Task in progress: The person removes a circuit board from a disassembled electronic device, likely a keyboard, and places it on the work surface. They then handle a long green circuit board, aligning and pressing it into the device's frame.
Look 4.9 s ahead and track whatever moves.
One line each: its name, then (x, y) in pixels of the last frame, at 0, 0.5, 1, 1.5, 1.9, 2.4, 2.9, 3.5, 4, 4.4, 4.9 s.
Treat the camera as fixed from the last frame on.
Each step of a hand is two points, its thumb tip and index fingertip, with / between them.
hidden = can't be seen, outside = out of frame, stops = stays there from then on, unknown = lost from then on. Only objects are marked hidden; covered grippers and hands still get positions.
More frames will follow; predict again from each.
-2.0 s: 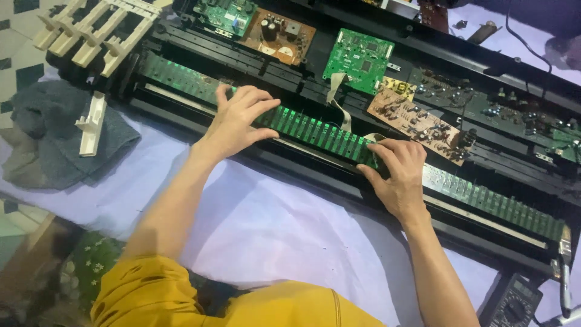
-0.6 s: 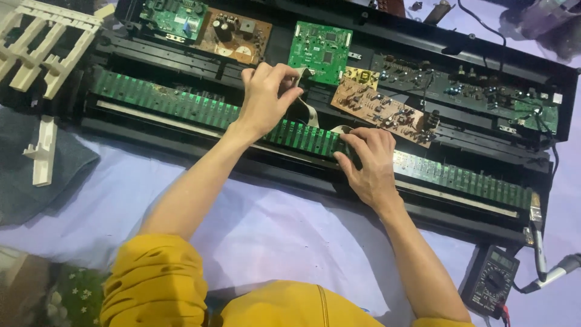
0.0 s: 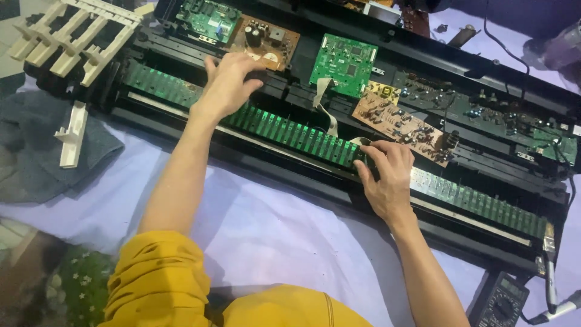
long key-contact circuit board, green with brown back: (454, 193) (454, 193) (454, 193) (454, 193) (454, 193) (458, 195) (454, 194) (483, 199) (484, 183) (481, 181) (469, 189)
left hand: (260, 86)/(263, 67) (262, 86)/(266, 69) (263, 86)/(267, 65) (361, 174)/(370, 149) (376, 178)/(384, 162) (376, 179)/(391, 158) (381, 176)/(393, 160) (399, 180)/(407, 163) (403, 171)/(412, 170) (401, 170)/(406, 170) (399, 171)/(404, 172)
right hand: (356, 159)/(364, 149) (357, 160)/(363, 150) (360, 159)/(365, 148) (408, 189)/(416, 173) (425, 196)/(436, 176) (428, 195)/(442, 180) (462, 210)/(479, 189) (489, 203)/(506, 196) outside (579, 216)/outside outside

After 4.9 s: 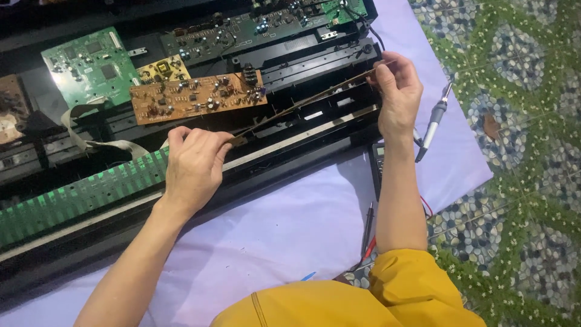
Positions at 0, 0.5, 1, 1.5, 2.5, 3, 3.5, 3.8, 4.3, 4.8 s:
long key-contact circuit board, green with brown back: (305, 103) (305, 102) (302, 104) (346, 124) (305, 104) (290, 99) (285, 108) (282, 113) stops
left hand: (227, 143)/(230, 141) (214, 140)/(240, 125) (231, 141)/(235, 122) (205, 161)/(222, 145) (216, 173)/(197, 123) (213, 150)/(195, 113) (200, 136)/(186, 112) (213, 143)/(191, 117) (215, 145)/(194, 121) (215, 143)/(193, 122)
right hand: (379, 65)/(383, 54) (368, 73)/(366, 74) (371, 70)/(377, 66) (454, 95)/(468, 97) (397, 66)/(402, 71) (376, 81)/(380, 77) (369, 80)/(375, 74) (359, 87)/(369, 81) (325, 102)/(332, 98) (319, 110)/(325, 110)

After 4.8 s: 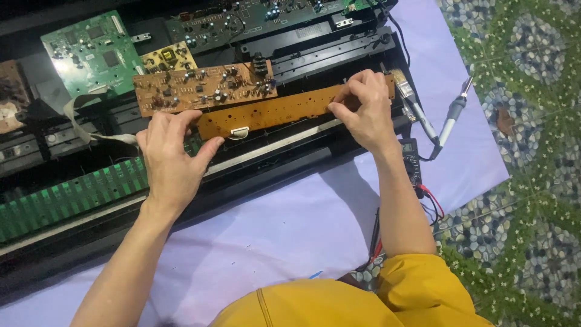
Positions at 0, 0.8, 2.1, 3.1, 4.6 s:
left hand: (221, 138)/(199, 115) (222, 139)/(200, 115) (222, 141)/(199, 117) (222, 141)/(200, 119) (204, 128)/(201, 117)
right hand: (331, 104)/(337, 105) (328, 105)/(336, 104) (278, 133)/(291, 142) (280, 130)/(283, 131) (282, 132)/(285, 136)

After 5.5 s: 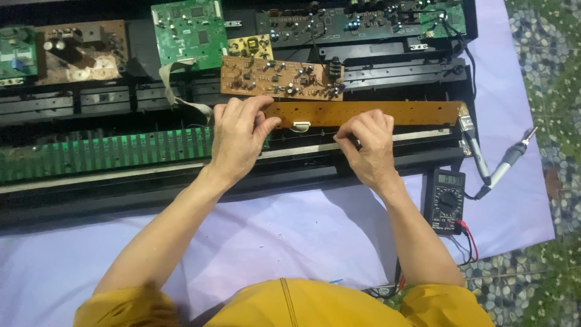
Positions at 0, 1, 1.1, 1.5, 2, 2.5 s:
right hand: (337, 135)/(341, 138) (394, 122)/(409, 127) (397, 121)/(409, 127) (392, 123)/(406, 129) (330, 125)/(327, 116) (328, 126)/(326, 121)

